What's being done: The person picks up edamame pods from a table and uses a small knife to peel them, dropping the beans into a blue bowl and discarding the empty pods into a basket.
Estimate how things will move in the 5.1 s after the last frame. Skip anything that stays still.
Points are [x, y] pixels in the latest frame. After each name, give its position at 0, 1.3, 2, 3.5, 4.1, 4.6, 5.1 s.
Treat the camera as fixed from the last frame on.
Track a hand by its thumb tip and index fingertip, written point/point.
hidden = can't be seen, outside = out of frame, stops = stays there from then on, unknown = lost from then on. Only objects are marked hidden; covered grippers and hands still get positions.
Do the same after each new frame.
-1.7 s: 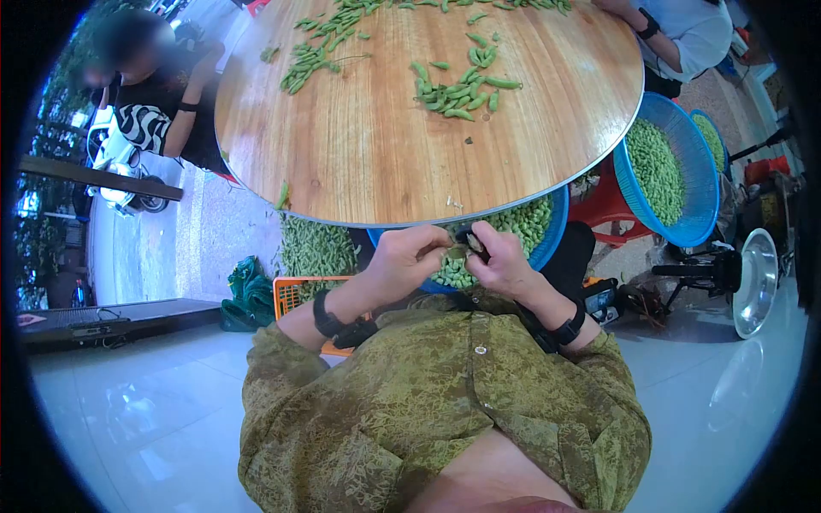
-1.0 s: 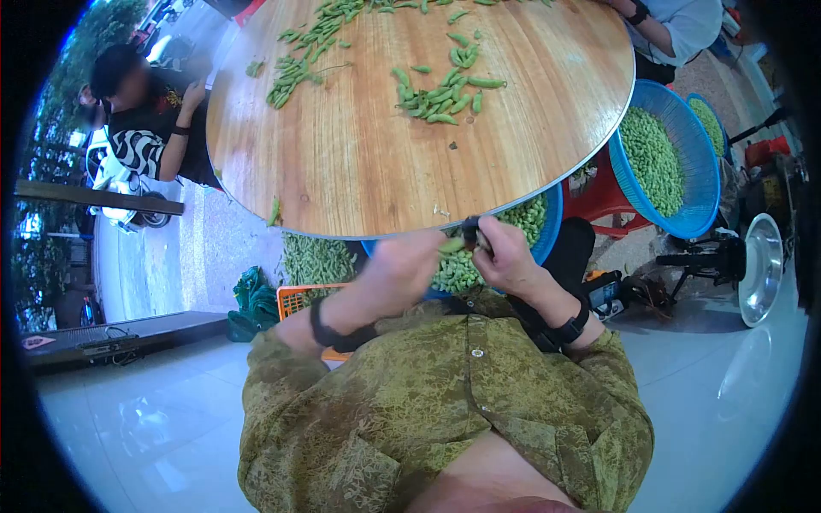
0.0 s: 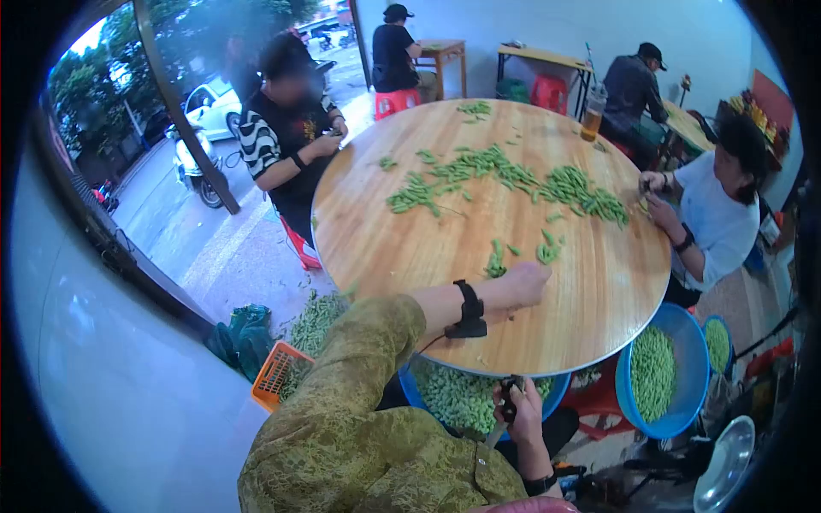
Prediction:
small knife with black grip: [508, 404] [509, 395] [518, 404] [491, 397] [500, 397] [500, 393] [520, 396]
green edamame pod: hidden [512, 359] [517, 366] [484, 395] [485, 388] hidden hidden
left hand: [542, 289]/[539, 285] [503, 365]/[507, 363] [505, 371]/[508, 368] [478, 394]/[480, 403] [468, 396]/[476, 389] [514, 301]/[507, 295] [510, 317]/[511, 307]
right hand: [513, 387]/[508, 381] [518, 373]/[505, 362] [525, 375]/[513, 363] [490, 399]/[499, 396] [491, 402]/[500, 396] [495, 403]/[503, 395] [523, 380]/[514, 369]

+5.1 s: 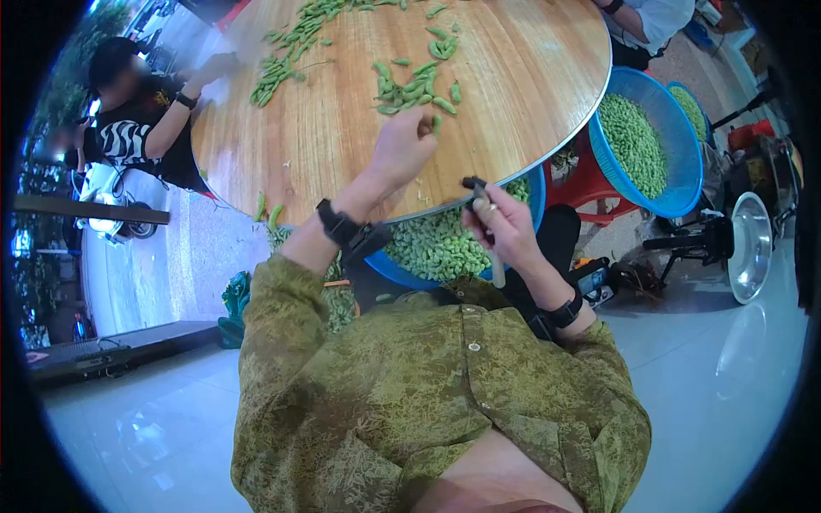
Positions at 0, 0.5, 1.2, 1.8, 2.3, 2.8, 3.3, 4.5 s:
small knife with black grip: [486, 221] [476, 224] [477, 230] [482, 230] [488, 197] [466, 225] [481, 222] [470, 222]
green edamame pod: [435, 123] [454, 179] [455, 188] [460, 180] [464, 192] hidden hidden hidden
green edamame pod: [445, 105] [445, 105] [445, 105] [445, 105] [445, 105] [445, 105] hidden [449, 177]
left hand: [429, 133]/[424, 122] [444, 192]/[449, 189] [440, 193]/[446, 194] [449, 185]/[451, 191] [452, 203]/[457, 193] [405, 248]/[405, 240] [448, 106]/[434, 103] [440, 189]/[447, 185]
right hand: [479, 201]/[463, 191] [471, 194]/[450, 190] [470, 198]/[450, 192] [479, 192]/[456, 180] [468, 204]/[474, 183] [462, 230]/[463, 219] [477, 232]/[481, 228] [468, 189]/[443, 175]

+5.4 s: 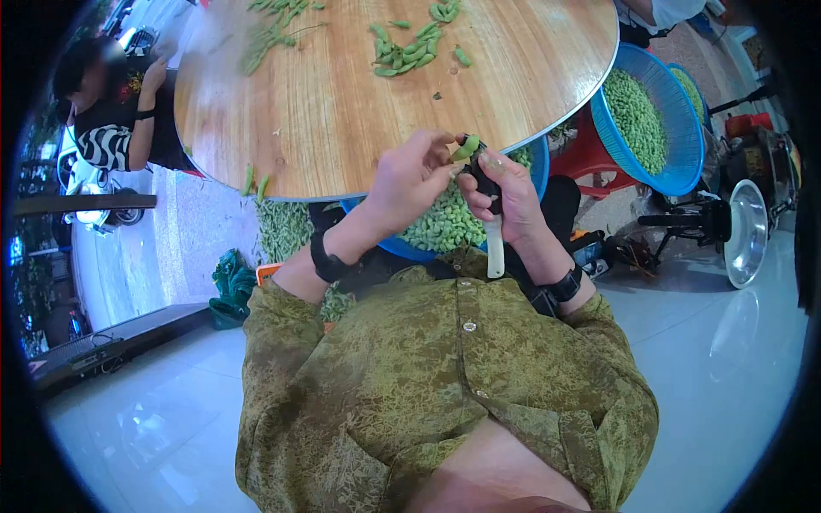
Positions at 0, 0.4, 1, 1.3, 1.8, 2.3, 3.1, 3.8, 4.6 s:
small knife with black grip: [489, 198] [484, 196] [485, 176] [477, 186] [471, 203] [505, 188] [489, 186] [497, 188] [490, 192]
green edamame pod: [466, 149] [464, 154] [467, 178] [465, 194] hidden hidden hidden hidden hidden
green edamame pod: [462, 56] [462, 56] [462, 56] [462, 56] [462, 56] [464, 55] [467, 140] stops
left hand: [452, 159]/[450, 147] [454, 162]/[454, 157] [459, 191]/[463, 179] [459, 201]/[462, 190] [352, 238]/[348, 236] [452, 60]/[460, 48] [465, 156]/[459, 156] [466, 153]/[471, 150] [461, 145]/[459, 134]
right hand: [486, 154]/[460, 148] [481, 166]/[463, 161] [475, 187]/[476, 164] [474, 202]/[473, 181] [470, 210]/[472, 197] [492, 179]/[480, 163] [482, 157]/[460, 150] [488, 149]/[470, 149] [488, 151]/[467, 152]

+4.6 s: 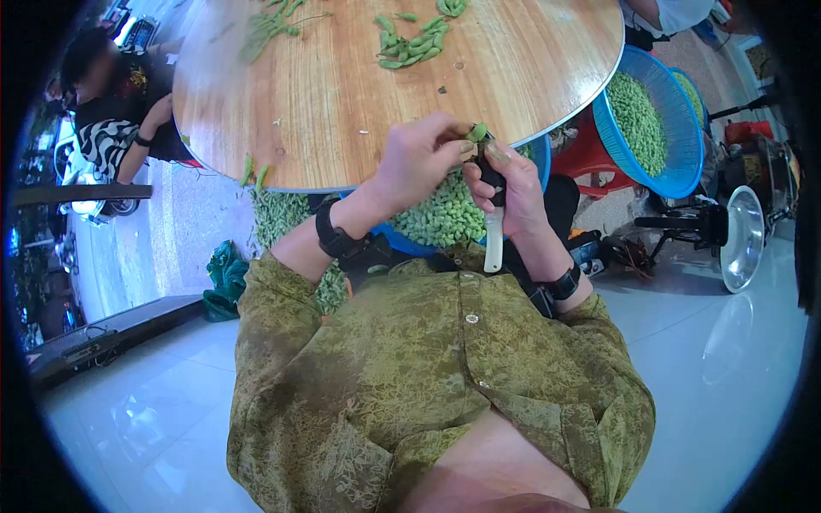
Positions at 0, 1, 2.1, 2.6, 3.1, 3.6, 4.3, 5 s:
small knife with black grip: [494, 190] [479, 169] [485, 181] [478, 179] [481, 184] [482, 191] [484, 162] [471, 181]
green edamame pod: [476, 133] [459, 174] hidden hidden hidden hidden hidden hidden
green edamame pod: [385, 23] [385, 23] [375, 17] [461, 125] [459, 136] [459, 137] [462, 160] [454, 189]
left hand: [466, 141]/[464, 130] [452, 175]/[451, 170] [379, 22]/[375, 18] [447, 136]/[449, 132] [446, 142]/[454, 135] [451, 149]/[446, 138] [445, 172]/[457, 157] [446, 202]/[457, 194]
right hand: [493, 148]/[472, 148] [469, 177]/[469, 159] [477, 166]/[461, 146] [478, 142]/[453, 124] [476, 149]/[452, 139] [477, 148]/[455, 137] [462, 173]/[473, 144] [461, 201]/[466, 172]

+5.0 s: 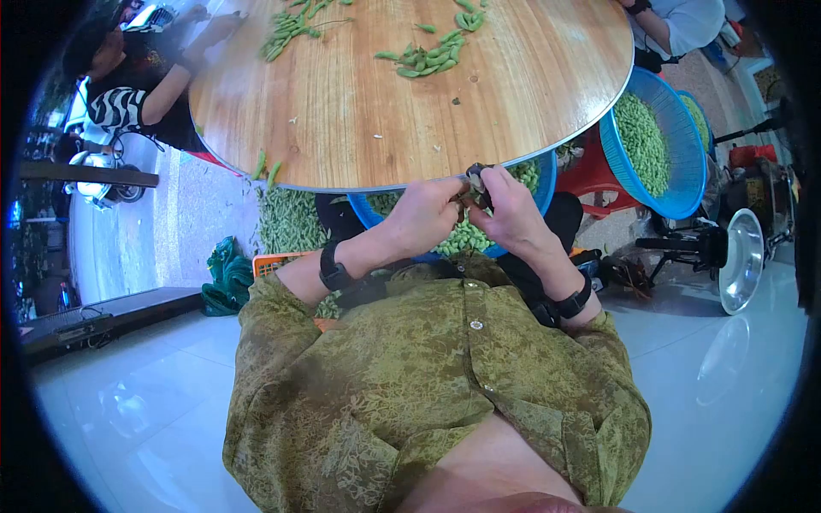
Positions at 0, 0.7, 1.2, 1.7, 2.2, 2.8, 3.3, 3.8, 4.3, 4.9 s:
small knife with black grip: [480, 189] [473, 206] [476, 207] [485, 188] [481, 194] [491, 201] [490, 203] [490, 176] [478, 183] [474, 212]
green edamame pod: [463, 195] [401, 225] hidden hidden hidden hidden hidden hidden hidden hidden
green edamame pod: [386, 55] [386, 55] [410, 77] [440, 105] [464, 149] [472, 161] [471, 156] [471, 173] [464, 188] [379, 173]
left hand: [455, 207]/[465, 200] [384, 231]/[383, 229] [392, 50]/[373, 55] [428, 117]/[430, 110] [457, 158]/[461, 154] [460, 168]/[462, 163] [464, 165]/[467, 163] [461, 184]/[462, 181] [455, 208]/[458, 206] [368, 180]/[369, 190]
right hand: [469, 207]/[475, 180] [469, 210]/[478, 204] [465, 213]/[478, 206] [482, 159]/[464, 148] [479, 167]/[457, 144] [493, 169]/[467, 161] [490, 168]/[468, 161] [475, 183]/[486, 154] [474, 198]/[479, 179] [469, 215]/[479, 206]

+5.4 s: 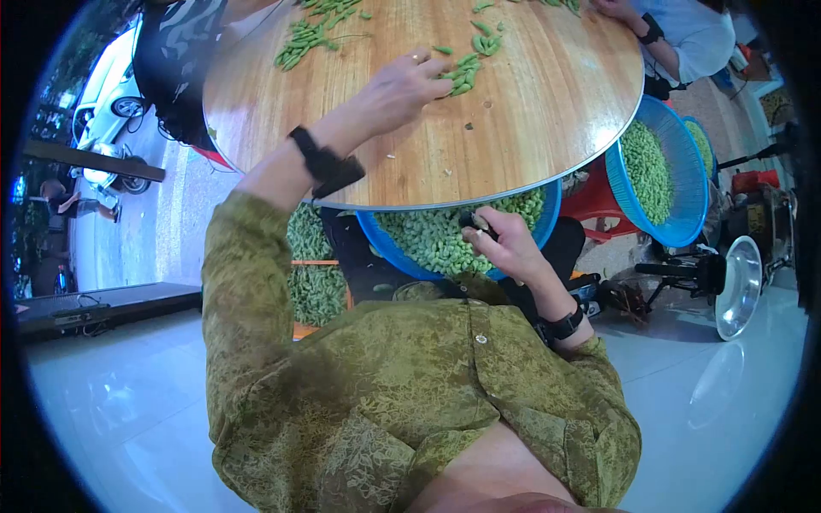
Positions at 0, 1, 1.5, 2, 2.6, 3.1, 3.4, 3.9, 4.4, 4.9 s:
small knife with black grip: [477, 223] [487, 220] [490, 220] [504, 208] [481, 227] [493, 212] [491, 210] [487, 208] [500, 200] [508, 201]
green edamame pod: [439, 119] [475, 174] [475, 187] [482, 202] hidden hidden hidden hidden hidden hidden
green edamame pod: hidden [427, 96] [427, 96] [427, 96] [427, 96] [435, 98] [481, 164] [476, 175] [490, 195] [494, 201]
left hand: [435, 90]/[445, 85] [465, 178]/[470, 178] [463, 179]/[470, 177] [475, 197]/[477, 199] [416, 83]/[419, 78] [428, 104]/[428, 102] [466, 168]/[469, 172] [465, 174]/[472, 172] [479, 190]/[484, 193] [483, 193]/[489, 197]
right hand: [468, 233]/[479, 233] [492, 190]/[469, 170] [486, 203]/[471, 184] [488, 211]/[496, 199] [477, 236]/[486, 233] [486, 203]/[478, 180] [490, 183]/[472, 165] [482, 193]/[469, 178] [492, 212]/[489, 185] [497, 213]/[499, 190]

